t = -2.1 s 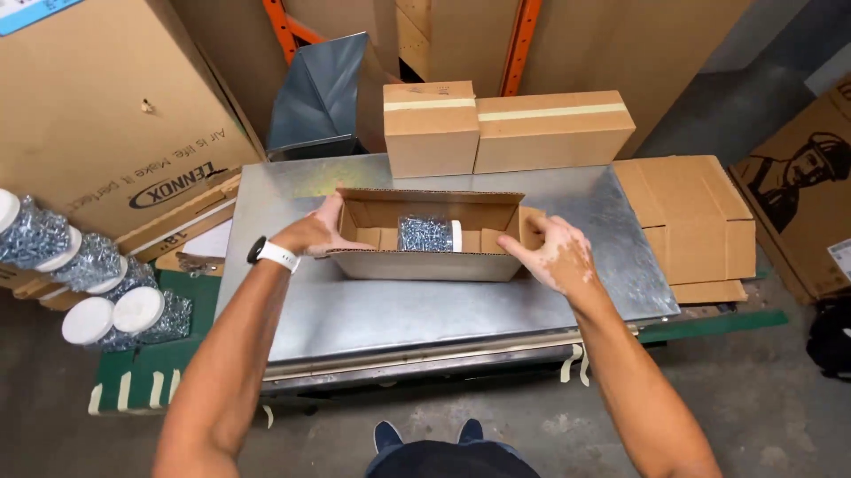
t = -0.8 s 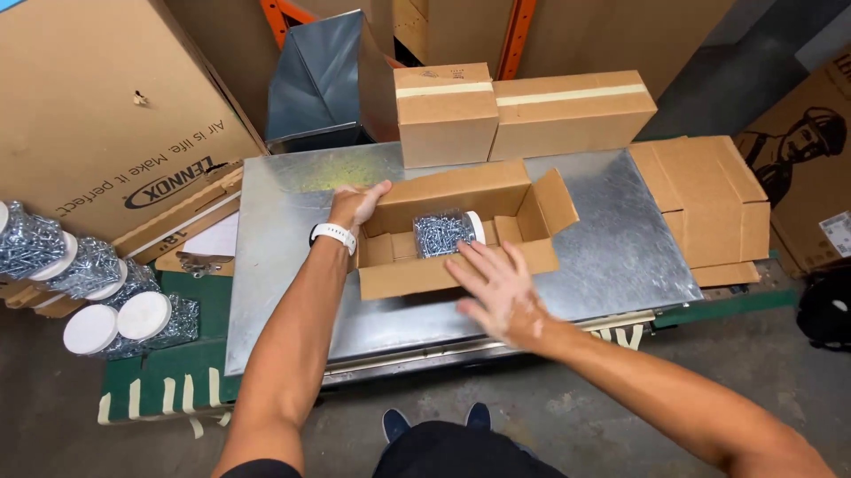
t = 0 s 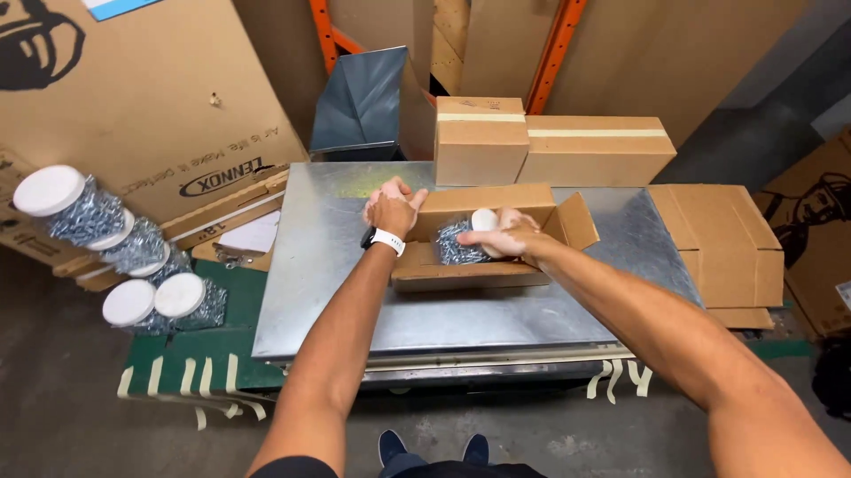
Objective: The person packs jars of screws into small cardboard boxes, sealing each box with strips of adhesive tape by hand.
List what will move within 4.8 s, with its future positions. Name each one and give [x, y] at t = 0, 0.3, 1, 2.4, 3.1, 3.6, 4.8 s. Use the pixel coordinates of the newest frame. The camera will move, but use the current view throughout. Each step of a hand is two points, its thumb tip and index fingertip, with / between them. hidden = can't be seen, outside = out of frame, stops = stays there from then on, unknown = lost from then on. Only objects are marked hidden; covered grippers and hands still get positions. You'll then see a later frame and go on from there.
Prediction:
long cardboard box: [481, 242] [479, 258] [479, 258] [506, 245] [508, 242] [503, 252] [498, 245]
jar of screws with white lid: [465, 239] [484, 183] [229, 296] [234, 290] stops
left hand: [430, 188]/[410, 196] [437, 227]/[407, 197] [470, 271]/[456, 233] [428, 215]/[413, 237] [427, 266]/[400, 211] [398, 256]/[395, 247] [426, 269]/[419, 264]
right hand: [467, 240]/[492, 230] [462, 196]/[498, 141] [228, 317]/[221, 266] [596, 213]/[603, 223] [583, 241]/[581, 211] [611, 250]/[588, 243] [566, 212]/[573, 211]

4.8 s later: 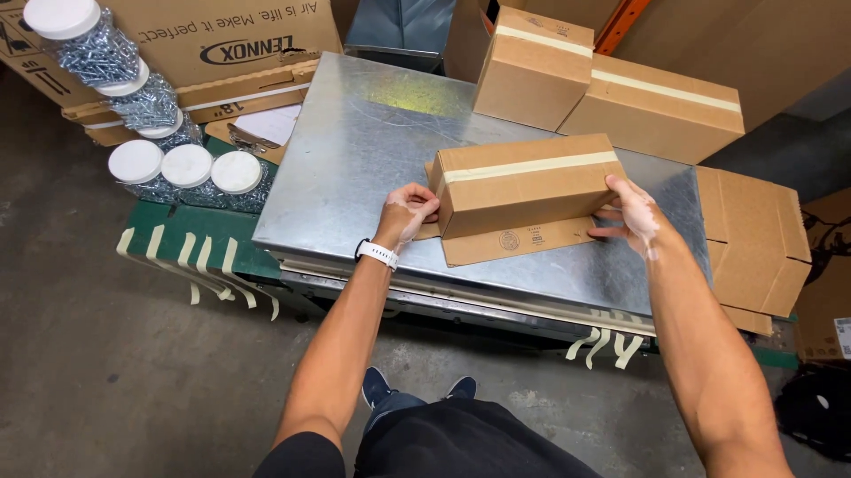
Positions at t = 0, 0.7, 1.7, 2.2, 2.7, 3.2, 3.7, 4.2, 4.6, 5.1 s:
long cardboard box: [524, 194] [524, 192] [524, 198] [492, 179] [494, 172] [490, 169] [529, 164] stops
long strip of masking tape: [529, 166] [528, 166] [554, 158] [583, 135] [760, 147] [728, 179] [406, 292] [298, 329] [256, 307] [261, 299]
left hand: [442, 203]/[434, 196] [421, 190]/[427, 198] [474, 187]/[460, 126] [496, 192]/[490, 133] [521, 178]/[516, 143] [514, 169]/[507, 138] [260, 170]/[271, 150] [64, 454]/[80, 457] [87, 455]/[111, 458] outside
right hand: [606, 174]/[612, 177] [602, 183]/[624, 137] [473, 152]/[472, 154] [670, 105]/[681, 92] outside [831, 102]/[837, 109] [362, 267]/[355, 257] [266, 313]/[275, 309] [251, 276]/[258, 274] [254, 269]/[262, 253]

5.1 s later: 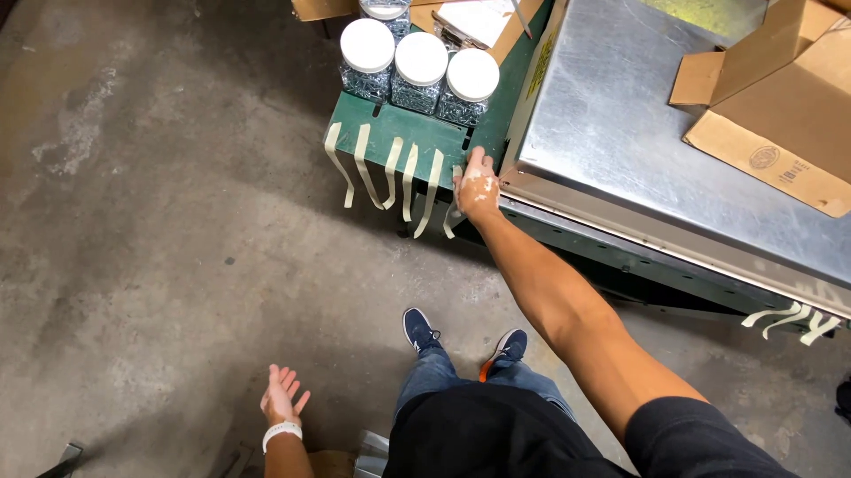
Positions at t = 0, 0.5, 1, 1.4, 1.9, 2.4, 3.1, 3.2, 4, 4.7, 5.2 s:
long cardboard box: [778, 106] [778, 106] [778, 106] [743, 117] [761, 122] [710, 168] [700, 185] [704, 186] outside outside outside
long strip of masking tape: [452, 210] [447, 218] hidden hidden hidden [601, 172] stops
left hand: [269, 367]/[286, 371] [313, 217]/[333, 204] [559, 71]/[570, 53] outside outside/[802, 36] [730, 213]/[744, 195] [735, 197]/[715, 160] [737, 199]/[727, 152] outside [850, 204]/[848, 166] [823, 128]/[792, 97]
right hand: [459, 177]/[470, 163] [449, 197]/[451, 169] [774, 152]/[775, 141] outside outside outside outside outside outside outside outside

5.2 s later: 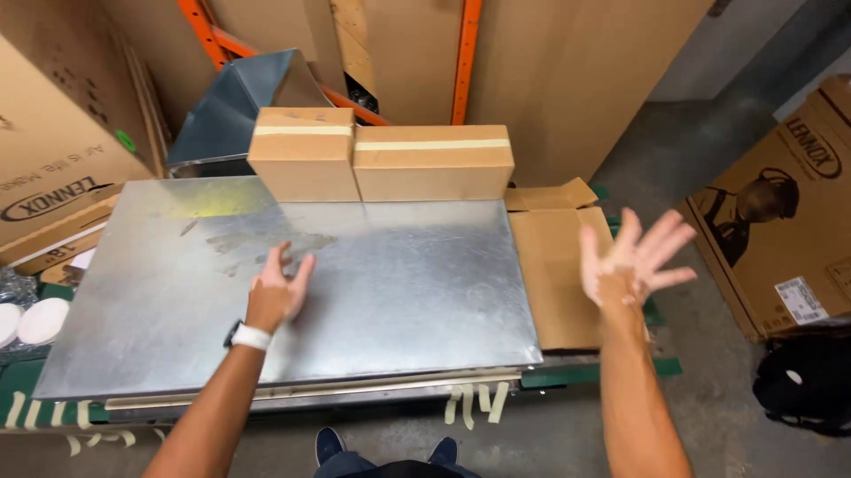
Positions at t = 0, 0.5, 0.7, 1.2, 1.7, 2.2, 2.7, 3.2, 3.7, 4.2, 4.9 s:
small cardboard box: [304, 153] [314, 154] [324, 157] [276, 214] [270, 244] [273, 242] [258, 244] [238, 267] [213, 284] [234, 275] [174, 296]
strip of masking tape: [303, 130] [303, 130] [303, 130] [303, 130] [303, 130] [281, 230] [289, 224] [251, 240] [204, 233] [345, 219] [293, 259]
left hand: [313, 258]/[290, 242] [265, 126]/[260, 110] [274, 130]/[273, 116] [224, 213]/[223, 205] [228, 290]/[218, 295] [259, 295]/[261, 297] [241, 275]/[247, 278] [148, 239]/[144, 234] [121, 219]/[94, 201] [217, 253]/[222, 216] [237, 230]/[243, 206]
right hand: [584, 229]/[630, 216] [344, 139]/[366, 134] [355, 144]/[376, 142] [313, 169]/[321, 165] [285, 188]/[283, 182] [292, 187]/[291, 182] [301, 207]/[311, 205] [266, 265]/[308, 213] [149, 224]/[153, 217] [360, 185]/[363, 180] [259, 223]/[263, 216]

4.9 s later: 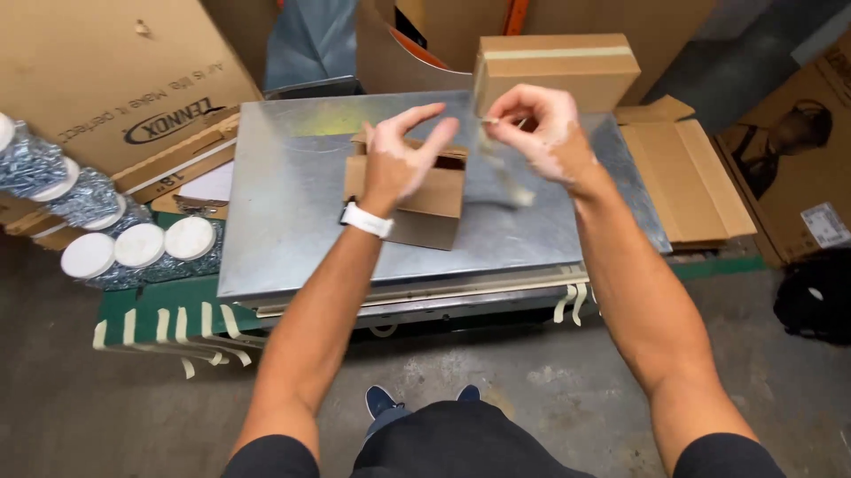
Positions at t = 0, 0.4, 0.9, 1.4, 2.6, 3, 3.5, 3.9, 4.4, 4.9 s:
small cardboard box: [410, 193] [410, 193] [399, 188] [389, 196] [394, 192] [392, 190] [414, 184] [419, 179] [415, 172] [411, 166]
strip of masking tape: [499, 166] [438, 184] [218, 271] [261, 390] [287, 331] stops
left hand: [459, 134]/[447, 114] [406, 114]/[406, 125] [216, 249]/[211, 254] [263, 342]/[262, 343] [203, 272]/[195, 287] [369, 151]/[369, 128] [393, 174]/[388, 139] [387, 171]/[392, 138] [396, 134]/[386, 132] [350, 167]/[349, 128]
right hand: [488, 125]/[494, 116] [439, 125]/[436, 116] [403, 167]/[414, 178] [419, 163]/[416, 161] [416, 160]/[420, 159] [403, 164]/[402, 164] [402, 195]/[419, 170] [428, 230]/[426, 222] [415, 229]/[418, 181] [433, 224]/[459, 172]

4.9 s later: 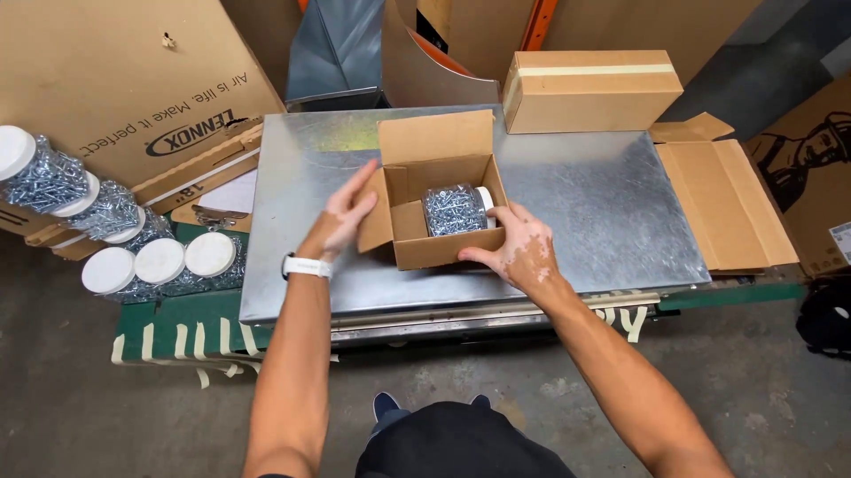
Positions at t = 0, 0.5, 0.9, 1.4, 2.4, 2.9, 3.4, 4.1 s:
small cardboard box: [439, 202] [439, 197] [440, 197] [435, 183] [447, 183] [434, 179] [434, 181] [480, 173]
jar of screws with white lid: [459, 210] [475, 209] [469, 206] [296, 137] [84, 265] [78, 257] stops
left hand: [374, 200]/[374, 159] [476, 193]/[481, 171] [473, 216]/[468, 184] [327, 139]/[239, 105] [100, 247]/[28, 251] [275, 163]/[295, 163] [390, 149]/[423, 172] [411, 172]/[419, 184]
right hand: [458, 259]/[487, 206] [458, 253]/[512, 195] [458, 253]/[508, 193] [457, 249]/[506, 190] [465, 246]/[503, 204] [515, 191]/[518, 176] [515, 214]/[492, 155] [522, 131]/[529, 130]

